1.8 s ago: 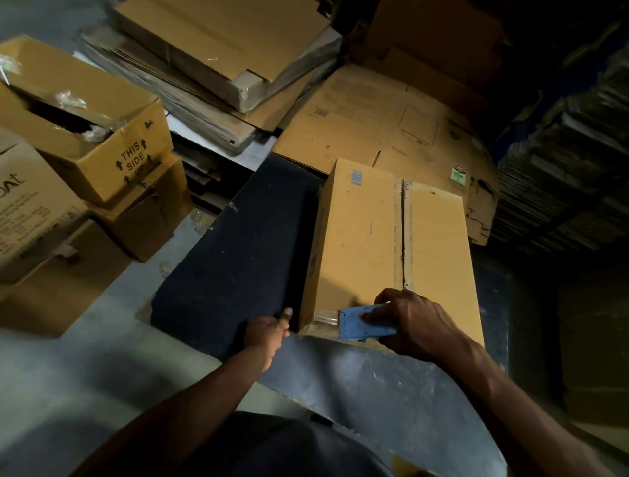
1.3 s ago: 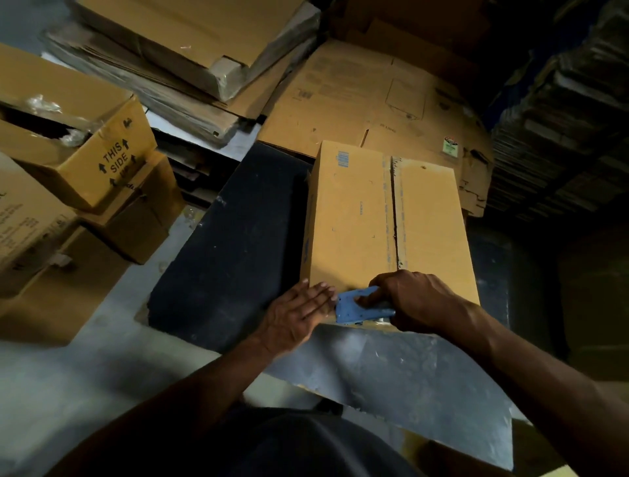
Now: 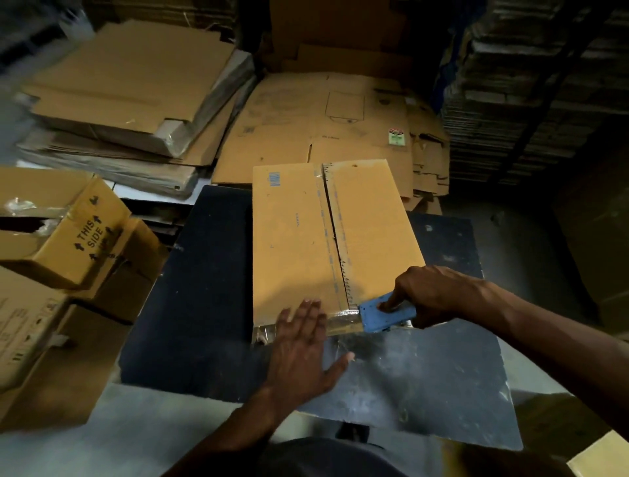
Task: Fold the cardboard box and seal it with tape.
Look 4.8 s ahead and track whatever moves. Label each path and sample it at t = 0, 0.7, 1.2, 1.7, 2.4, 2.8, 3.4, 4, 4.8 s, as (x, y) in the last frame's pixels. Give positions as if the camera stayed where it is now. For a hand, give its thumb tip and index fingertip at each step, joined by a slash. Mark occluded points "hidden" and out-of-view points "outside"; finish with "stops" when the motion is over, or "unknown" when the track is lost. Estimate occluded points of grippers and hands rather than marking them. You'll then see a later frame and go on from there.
brown cardboard box: (334, 246) (339, 253) (348, 252) (346, 250) (358, 257) (378, 251) (392, 242) (389, 243) (396, 241)
blue tape dispenser with tape roll: (391, 314) (431, 306) (458, 305) (456, 305) (504, 307) (483, 311) (506, 334) (474, 328) (478, 328)
left hand: (349, 352)/(321, 314) (368, 350)/(344, 307) (371, 347)/(343, 305) (416, 343)/(408, 301) (422, 348)/(404, 305) (445, 333)/(434, 297) (452, 326)/(438, 297) (435, 269)/(424, 264) (433, 267)/(423, 268)
right hand: (410, 316)/(375, 302) (455, 310)/(412, 293) (474, 312)/(439, 293) (472, 309)/(440, 293) (522, 312)/(494, 295) (489, 307)/(463, 302) (504, 325)/(487, 316) (475, 323)/(467, 305) (447, 299)/(434, 322)

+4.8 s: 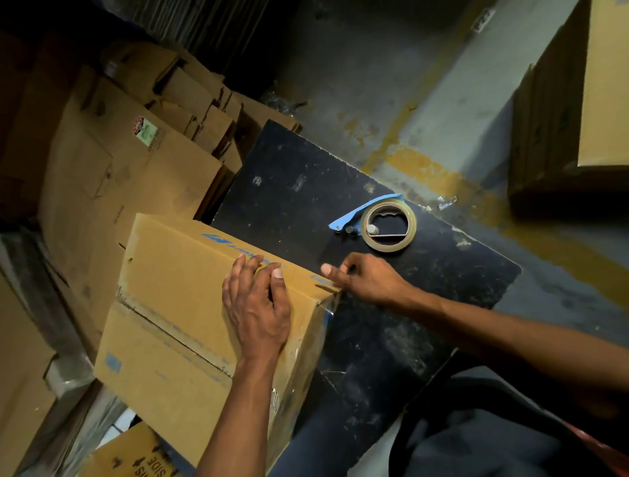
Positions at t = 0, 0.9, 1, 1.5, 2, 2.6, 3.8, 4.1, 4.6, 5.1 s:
brown cardboard box: (208, 329) (215, 348) (216, 358) (223, 357) (229, 360) (229, 363) (217, 358) (196, 387) (206, 369) (204, 382)
left hand: (273, 272)/(276, 270) (300, 276)/(308, 270) (300, 276)/(308, 273) (299, 282)/(307, 280) (300, 282)/(308, 282) (294, 282)/(299, 266) (255, 323)/(265, 301) (254, 413)/(259, 374) (271, 441)/(249, 394) (277, 452)/(249, 391)
right hand: (321, 268)/(346, 281) (362, 317)/(330, 272) (361, 326)/(329, 277) (310, 353)/(327, 304) (321, 358)/(321, 308) (311, 305)/(309, 286) (309, 257)/(312, 247) (307, 319)/(310, 317) (306, 443)/(303, 401) (289, 449)/(302, 402)

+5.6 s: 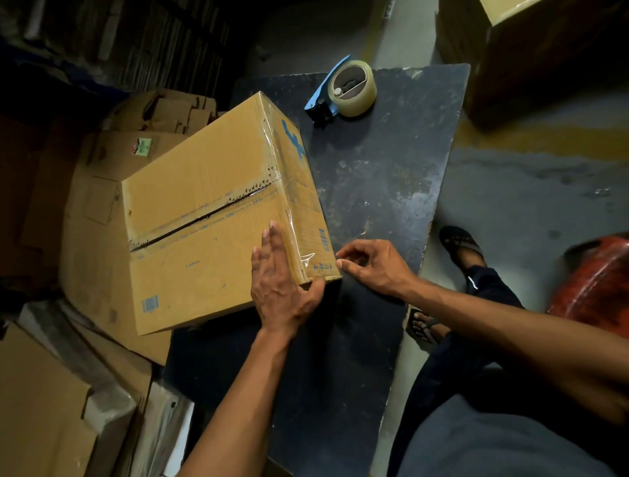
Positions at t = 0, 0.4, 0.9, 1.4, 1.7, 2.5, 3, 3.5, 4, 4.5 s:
brown cardboard box: (228, 218) (229, 216) (234, 218) (231, 219) (231, 219) (223, 222) (220, 220) (221, 212) (223, 206) (220, 203)
left hand: (319, 274)/(269, 226) (319, 275)/(265, 231) (316, 268)/(260, 231) (277, 267)/(257, 242) (281, 265)/(265, 242) (263, 201)/(240, 182) (264, 202)/(246, 184) (263, 207)/(247, 184) (263, 198)/(245, 182) (262, 201)/(244, 181)
right hand: (339, 263)/(339, 259) (334, 260)/(331, 258) (330, 278)/(321, 268) (316, 256)/(327, 283) (307, 269)/(327, 281) (304, 266)/(313, 220) (291, 220)/(302, 195) (250, 163)/(266, 133) (242, 121)/(262, 99) (243, 127)/(262, 113)

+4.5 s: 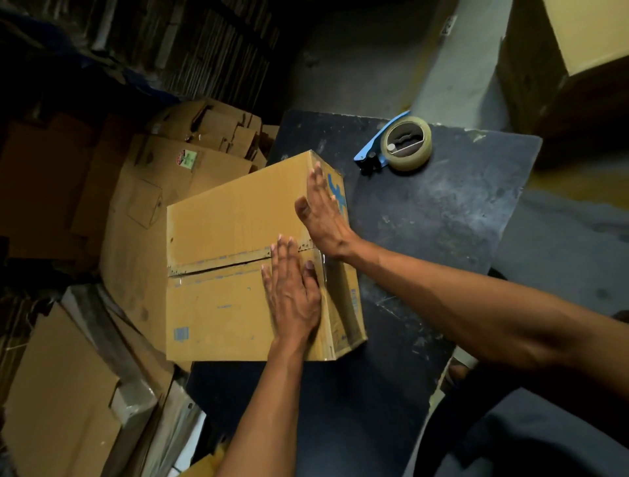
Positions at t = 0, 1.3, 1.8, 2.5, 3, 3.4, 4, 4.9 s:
brown cardboard box: (263, 264) (256, 284) (258, 322) (244, 348) (251, 329) (249, 324) (262, 315) (259, 307)
blue tape dispenser with tape roll: (399, 144) (399, 144) (399, 144) (399, 144) (399, 144) (399, 144) (394, 150) (313, 294)
left hand: (304, 264)/(287, 237) (303, 329)/(291, 309) (241, 383)/(238, 381) (296, 361)/(271, 348) (235, 398)/(221, 391) (265, 390)/(231, 407) (341, 267)/(299, 276) (256, 341)/(294, 303)
right hand: (296, 200)/(313, 171) (283, 222)/(279, 180) (316, 304)/(331, 277) (262, 278)/(246, 238) (270, 411)/(273, 389) (270, 271)/(295, 245) (389, 146)/(369, 140) (337, 297)/(281, 274)

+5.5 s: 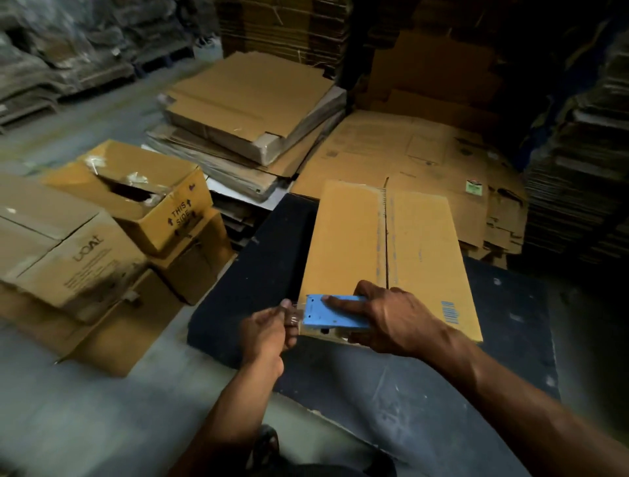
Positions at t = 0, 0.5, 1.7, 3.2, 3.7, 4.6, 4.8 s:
blue tape dispenser with tape roll: (342, 316) (365, 315) (342, 315) (431, 319) (451, 335) (512, 331) (549, 333)
left hand: (285, 303)/(289, 312) (289, 303)/(288, 311) (282, 326)/(284, 338) (304, 318)/(322, 311) (299, 326)/(322, 310) (387, 339)/(409, 319) (379, 340)/(406, 319)
right hand: (345, 332)/(327, 290) (369, 328)/(347, 289) (359, 327)/(328, 293) (462, 339)/(406, 296) (479, 357)/(426, 313) (526, 346)/(472, 310) (567, 352)/(512, 313)

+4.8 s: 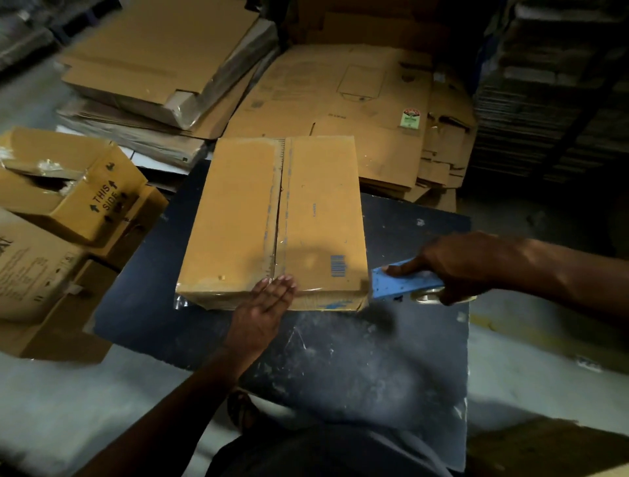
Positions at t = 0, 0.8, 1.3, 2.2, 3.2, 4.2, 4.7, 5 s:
brown cardboard box: (277, 224) (305, 229) (325, 224) (314, 236) (282, 237) (284, 240) (275, 239) (270, 240)
blue tape dispenser with tape roll: (410, 281) (413, 303) (404, 303) (427, 311) (422, 316) stops
left hand: (267, 306)/(291, 282) (330, 304)/(330, 275) (363, 315)/(372, 288) (371, 275)/(372, 274) (366, 280)/(374, 279) (370, 279)/(378, 280) (364, 275)/(382, 269) (311, 261)/(328, 254)
right hand: (432, 298)/(380, 263) (436, 314)/(396, 282) (403, 303)/(394, 291) (412, 299)/(411, 285) (318, 304)/(365, 296) (348, 288)/(370, 282) (309, 289)/(380, 289) (292, 293)/(380, 297)

